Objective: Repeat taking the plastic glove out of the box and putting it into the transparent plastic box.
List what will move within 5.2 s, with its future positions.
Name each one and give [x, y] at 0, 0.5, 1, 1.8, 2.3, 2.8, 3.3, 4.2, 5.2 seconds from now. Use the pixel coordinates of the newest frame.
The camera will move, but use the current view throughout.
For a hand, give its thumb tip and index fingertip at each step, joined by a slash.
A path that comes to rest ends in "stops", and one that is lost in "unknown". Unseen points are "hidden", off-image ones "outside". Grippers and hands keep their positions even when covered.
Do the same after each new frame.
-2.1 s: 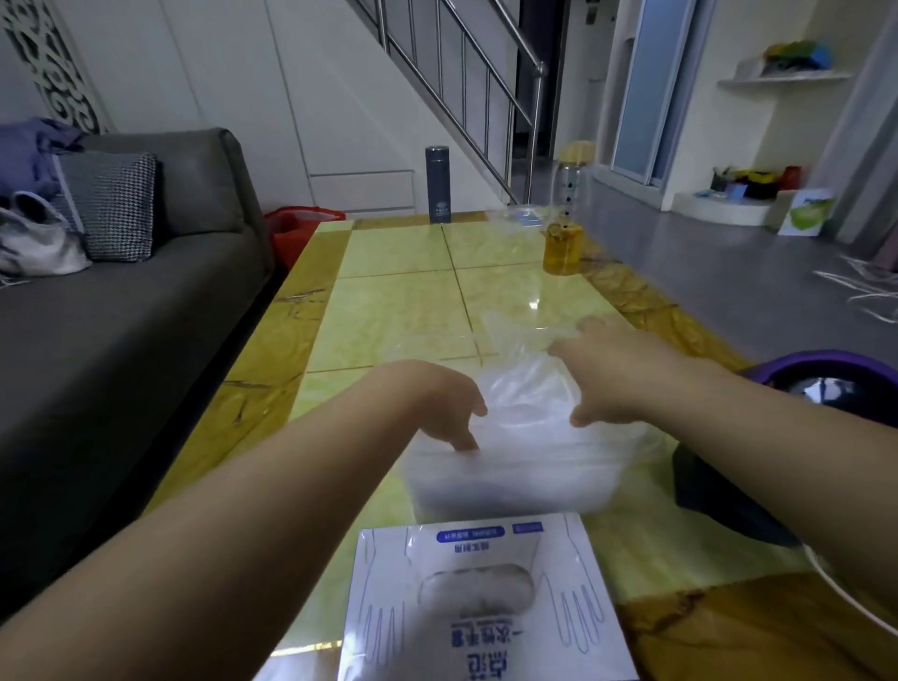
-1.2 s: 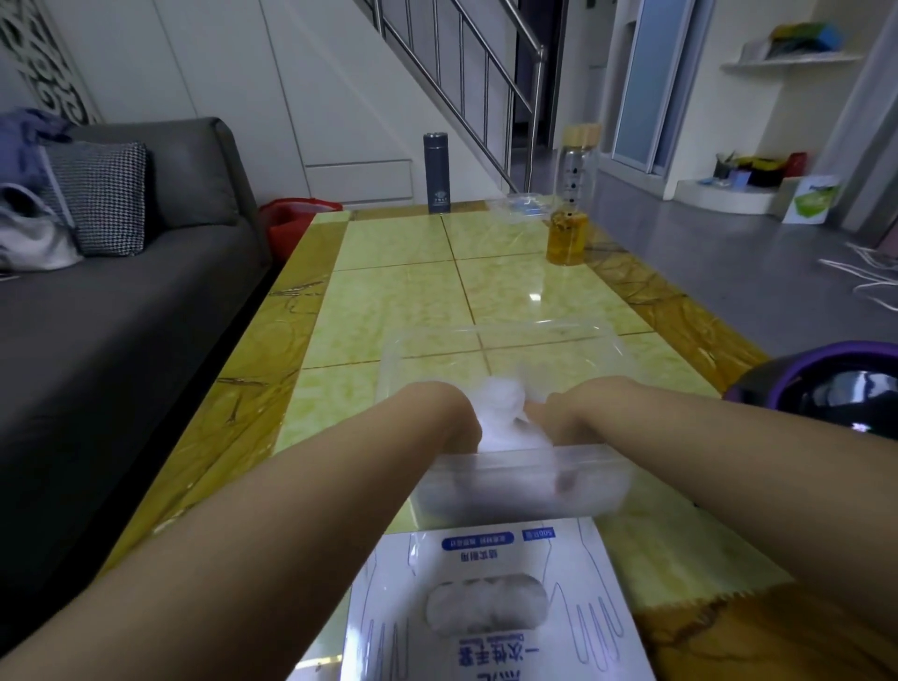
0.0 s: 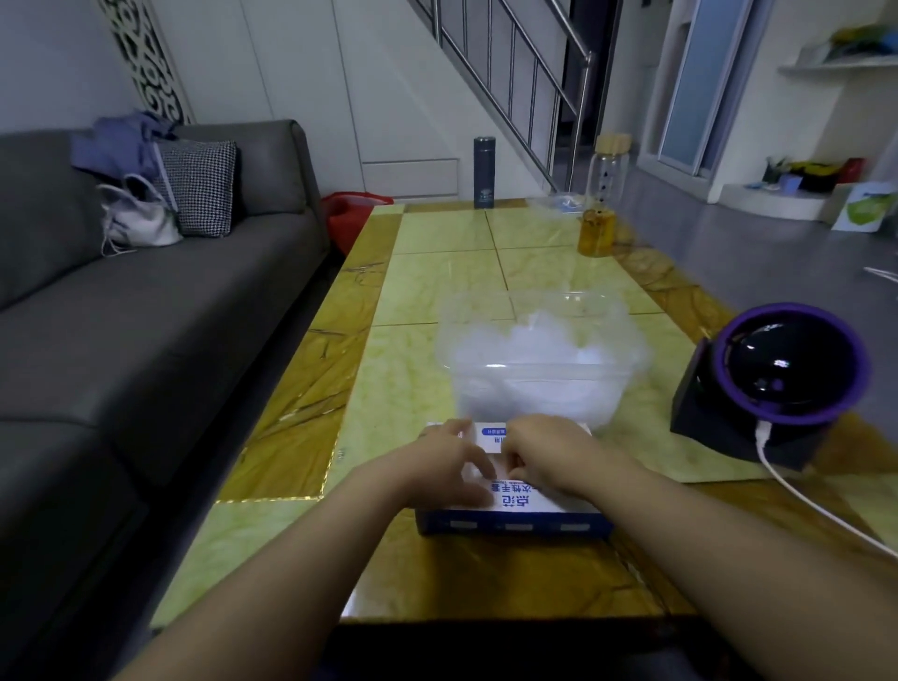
clear plastic glove: [497, 468] [493, 466] [516, 431] [524, 386] [496, 346] [460, 309] [525, 323] [530, 367] hidden
left hand: [492, 496]/[499, 467] [498, 498]/[493, 452] [497, 499]/[488, 427] [476, 339]/[485, 351] [427, 312]/[402, 278] [361, 266]/[337, 241] [493, 343]/[502, 317] [517, 382]/[492, 376] [475, 346]/[484, 344]
right hand: [509, 466]/[510, 469] [506, 464]/[515, 472] [507, 364]/[505, 370] [550, 347]/[537, 349] [567, 325]/[578, 327] [528, 295]/[499, 253] [562, 339]/[549, 300] [557, 412]/[529, 347] [540, 348]/[530, 341]

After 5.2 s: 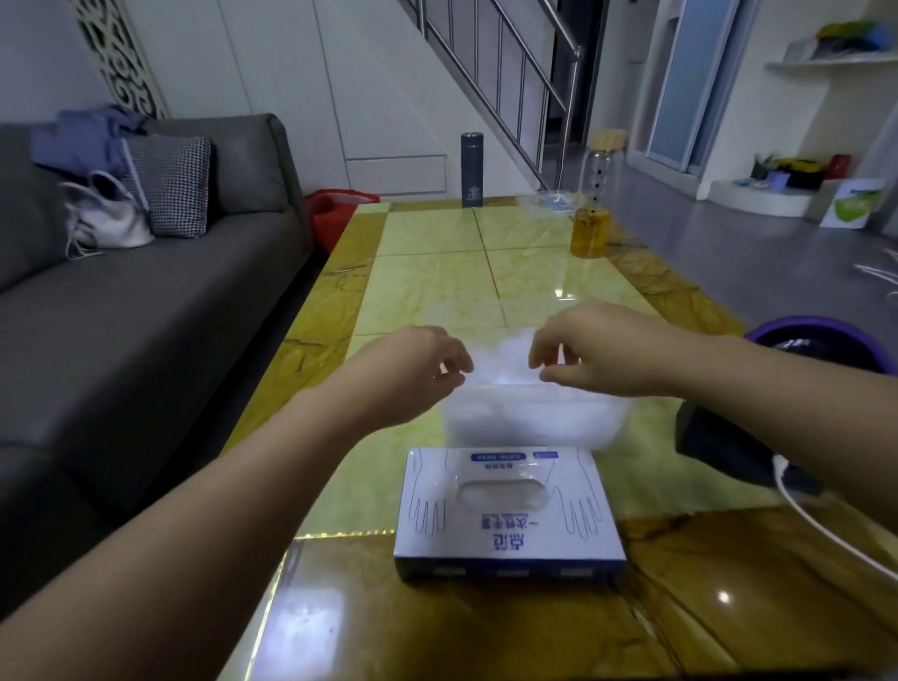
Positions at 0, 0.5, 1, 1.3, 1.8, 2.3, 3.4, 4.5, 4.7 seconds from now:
clear plastic glove: hidden [476, 504] [485, 430] [534, 440] [506, 427] [468, 350] [539, 370] [516, 380] hidden
left hand: [462, 369]/[472, 365] [476, 555]/[478, 465] [477, 556]/[474, 468] [488, 455]/[498, 435] [456, 380]/[485, 367] [421, 333]/[441, 293] [498, 395]/[512, 366] [475, 365]/[464, 346] [459, 366]/[461, 330]
right hand: [536, 371]/[524, 361] [504, 498]/[501, 499] [511, 346]/[509, 349] [552, 363]/[546, 367] [558, 345]/[561, 309] [523, 335]/[528, 226] [579, 368]/[558, 339] [553, 401]/[538, 364] [529, 366]/[516, 351]

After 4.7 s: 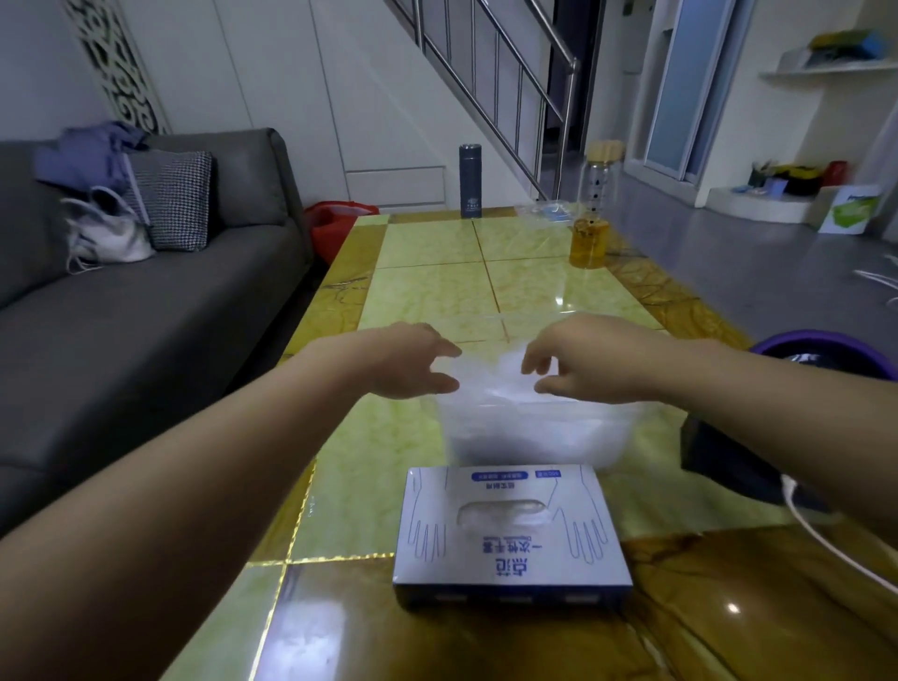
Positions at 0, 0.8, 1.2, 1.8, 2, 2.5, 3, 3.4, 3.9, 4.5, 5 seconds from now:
clear plastic glove: hidden [480, 519] [507, 505] [526, 439] [532, 451] [474, 331] [510, 338] [535, 371] [525, 395] hidden hidden
left hand: [459, 381]/[461, 344] [459, 563]/[472, 479] [458, 564]/[471, 474] [424, 392]/[495, 390] [471, 348]/[503, 368] [427, 268]/[440, 259] [346, 263]/[307, 233] [501, 398]/[508, 373] [487, 417]/[485, 407] [492, 368]/[490, 371] [452, 532]/[461, 470]
right hand: [530, 381]/[517, 365] [515, 513]/[508, 520] [518, 447]/[511, 452] [544, 362]/[543, 362] [527, 393]/[526, 391] [533, 305]/[566, 280] [561, 345]/[552, 309] [568, 388]/[552, 350] [556, 438]/[529, 371] [559, 403]/[543, 364] [519, 522]/[480, 511]

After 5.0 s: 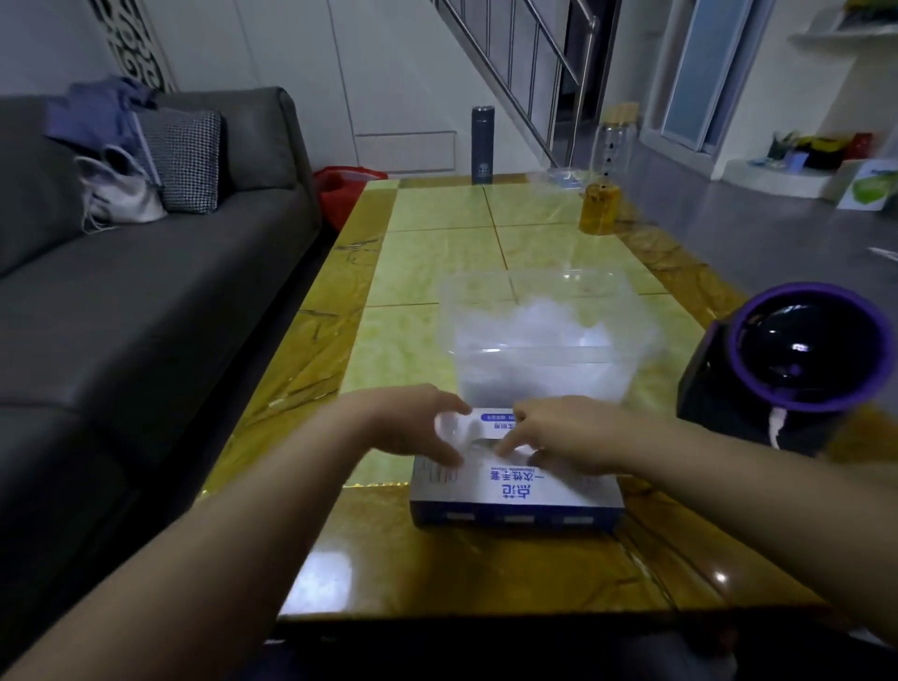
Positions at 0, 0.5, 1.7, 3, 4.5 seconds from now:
clear plastic glove: hidden [487, 452] [471, 328] [499, 254] [536, 352]
left hand: [462, 460]/[471, 410] [468, 485]/[479, 415] [469, 338]/[474, 327] [441, 236]/[458, 224] [504, 355]/[488, 354]
right hand: [523, 456]/[487, 447] [514, 449]/[510, 453] [508, 289]/[503, 291] [543, 243]/[596, 141] [567, 395]/[542, 334]

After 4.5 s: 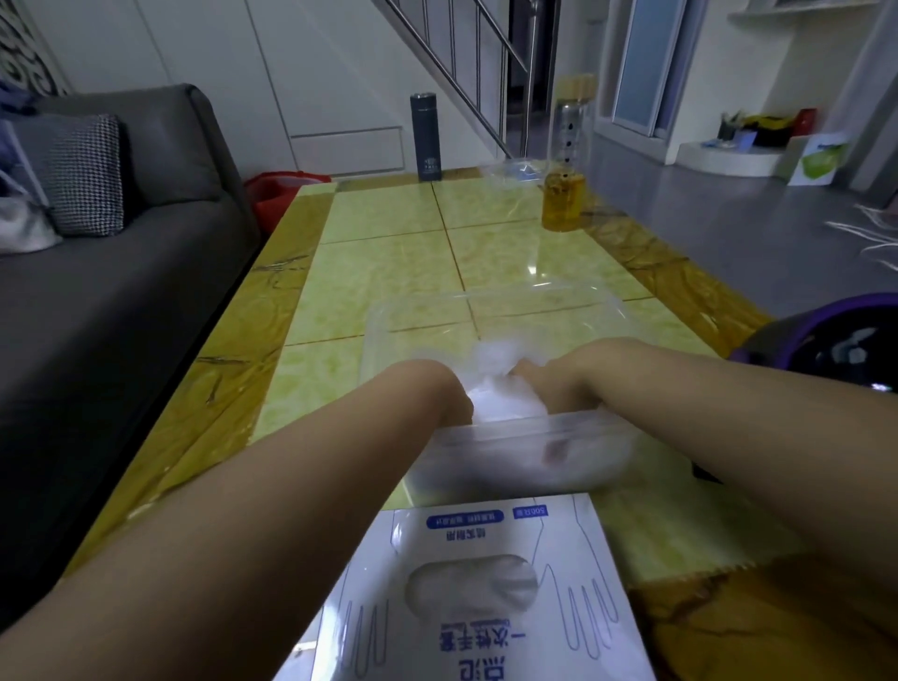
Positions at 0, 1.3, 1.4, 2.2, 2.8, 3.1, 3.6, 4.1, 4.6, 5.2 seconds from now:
clear plastic glove: hidden [442, 572] [445, 579] [440, 510] [402, 488] [342, 443] [418, 290] [510, 356] [517, 370] [500, 390]
left hand: [459, 410]/[440, 405] [456, 621]/[471, 541] [457, 620]/[468, 534] [486, 643]/[462, 535] [336, 425]/[368, 428] [263, 374]/[279, 375] [353, 294]/[360, 279] [446, 289]/[464, 243] [502, 415]/[468, 409] [458, 428]/[435, 427]
right hand: [548, 456]/[509, 368] [463, 572]/[451, 568] [460, 566]/[456, 563] [521, 405]/[524, 430] [469, 449]/[493, 374] [506, 409]/[538, 348] [490, 277]/[475, 219] [548, 389]/[529, 324] [549, 373]/[543, 317] [550, 441]/[510, 382]

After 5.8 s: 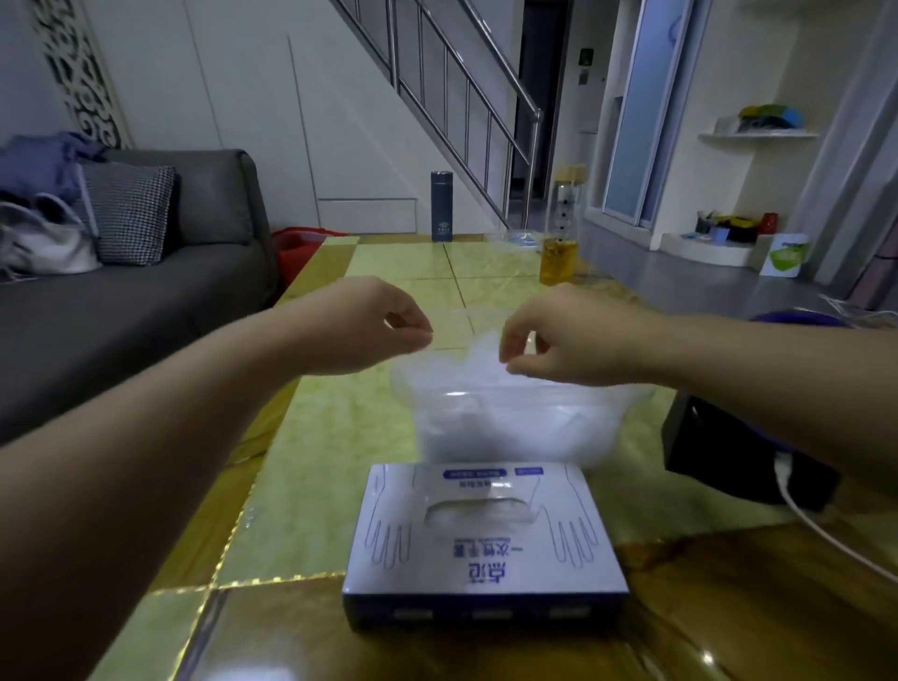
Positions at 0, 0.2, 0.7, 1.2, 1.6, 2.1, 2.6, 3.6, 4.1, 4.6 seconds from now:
clear plastic glove: hidden hidden [449, 522] [464, 402] [472, 382] [497, 374] [530, 303] [518, 380] [507, 406] [481, 405]
left hand: [435, 335]/[438, 334] [437, 433]/[439, 431] [436, 567]/[446, 485] [444, 536]/[442, 470] [305, 284]/[427, 329] [445, 322]/[437, 304] [481, 254]/[459, 232] [491, 399]/[496, 377] [474, 415]/[474, 388] [461, 399]/[442, 400]
right hand: [500, 360]/[493, 355] [484, 485]/[464, 477] [477, 515]/[467, 512] [482, 296]/[487, 302] [491, 309]/[490, 310] [537, 280]/[544, 270] [578, 267]/[572, 211] [558, 409]/[541, 365] [538, 446]/[507, 386] [510, 464]/[497, 406]

